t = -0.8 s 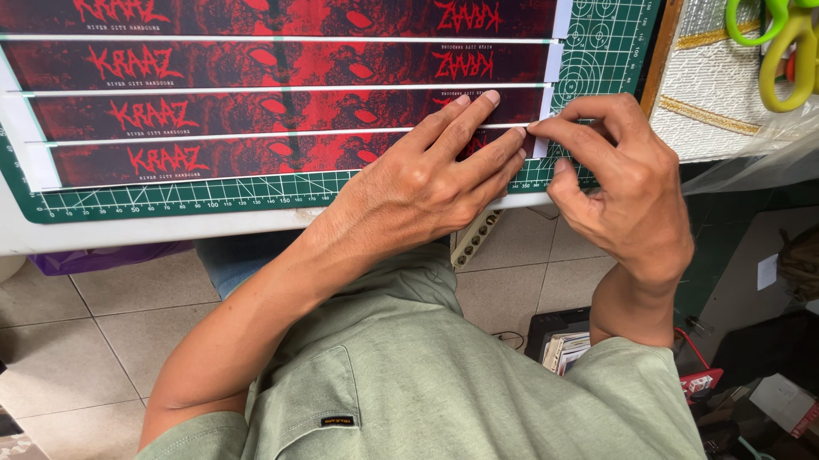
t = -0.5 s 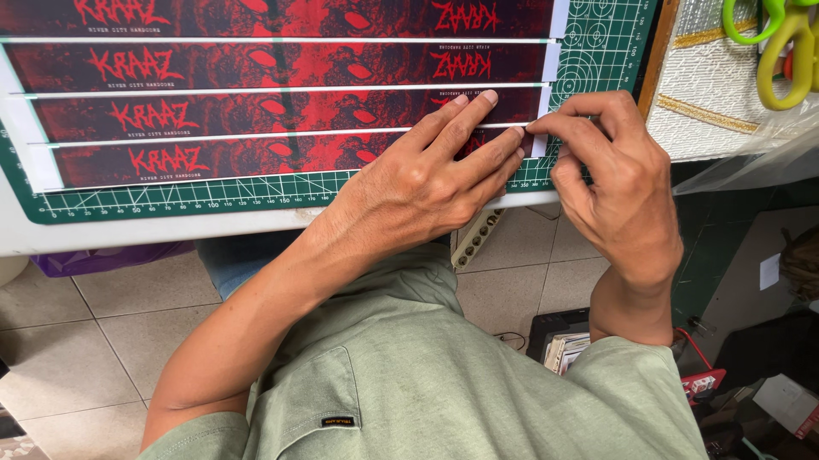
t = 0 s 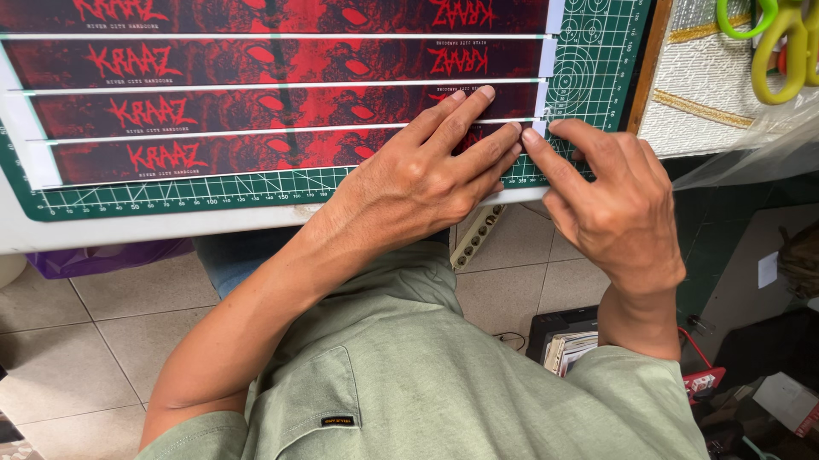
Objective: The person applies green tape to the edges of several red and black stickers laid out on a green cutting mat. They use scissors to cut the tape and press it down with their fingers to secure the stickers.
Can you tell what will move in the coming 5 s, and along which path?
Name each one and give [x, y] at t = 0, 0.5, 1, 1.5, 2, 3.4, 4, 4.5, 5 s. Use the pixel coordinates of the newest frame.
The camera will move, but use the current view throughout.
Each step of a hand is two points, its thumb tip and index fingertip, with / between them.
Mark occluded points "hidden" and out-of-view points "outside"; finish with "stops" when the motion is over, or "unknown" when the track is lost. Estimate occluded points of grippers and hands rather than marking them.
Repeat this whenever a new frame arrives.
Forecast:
left hand: [486, 175]/[517, 138] [486, 178]/[510, 143] [495, 182]/[515, 140] [493, 183]/[514, 140] [496, 190]/[514, 140] [495, 184]/[516, 141] [496, 191]/[517, 143] [497, 193]/[514, 146] [501, 199]/[512, 147]
right hand: [547, 176]/[526, 134] [547, 197]/[526, 161] [551, 184]/[532, 155] [546, 192]/[531, 157] [555, 178]/[537, 148] [564, 131]/[543, 91] [555, 135]/[544, 91] [576, 99]/[554, 49] [560, 96]/[550, 50]

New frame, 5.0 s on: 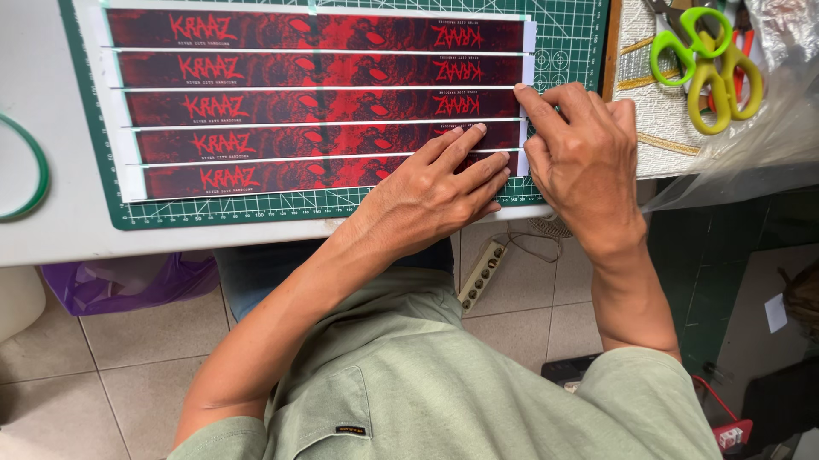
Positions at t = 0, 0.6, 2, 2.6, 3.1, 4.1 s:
left hand: [496, 208]/[502, 166] [497, 208]/[503, 167] [496, 211]/[503, 172] [499, 213]/[503, 172] [512, 241]/[493, 202] outside
right hand: [536, 127]/[524, 94] [541, 93]/[526, 55] [564, 88]/[532, 46] [560, 92]/[531, 55] [558, 91]/[524, 57] [337, 53]/[299, 25]

